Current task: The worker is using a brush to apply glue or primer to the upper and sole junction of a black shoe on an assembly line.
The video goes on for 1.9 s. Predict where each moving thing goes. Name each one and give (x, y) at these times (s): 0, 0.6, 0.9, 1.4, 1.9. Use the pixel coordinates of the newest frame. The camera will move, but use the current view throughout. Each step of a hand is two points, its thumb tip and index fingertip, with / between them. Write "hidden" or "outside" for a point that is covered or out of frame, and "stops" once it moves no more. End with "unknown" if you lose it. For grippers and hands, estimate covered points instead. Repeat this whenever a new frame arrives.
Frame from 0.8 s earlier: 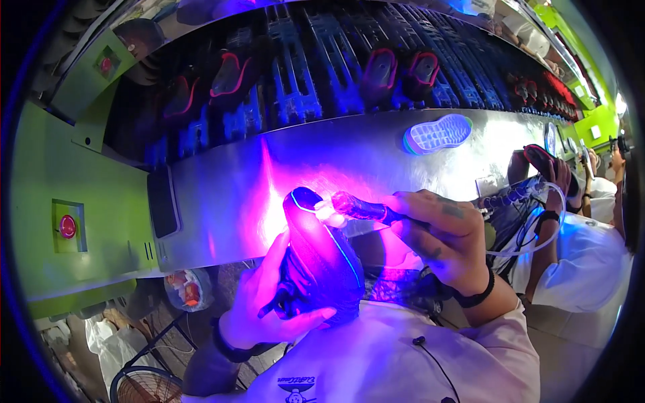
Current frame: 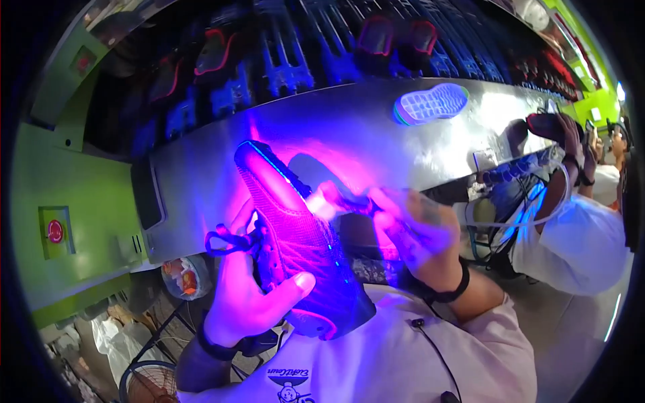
black shoe upper: (300, 247) (277, 235) (270, 230) (286, 237) (305, 260)
glue brush with feed tube: (353, 205) (359, 235) (371, 233) (386, 211) (400, 220)
left hand: (308, 279)/(279, 207) (252, 226)/(241, 187) (234, 211)/(229, 182) (215, 207)/(247, 194) (255, 257)/(278, 233)
right hand: (377, 223)/(371, 196) (386, 249)/(375, 225) (401, 248)/(390, 223) (431, 214)/(420, 190) (450, 206)/(448, 185)

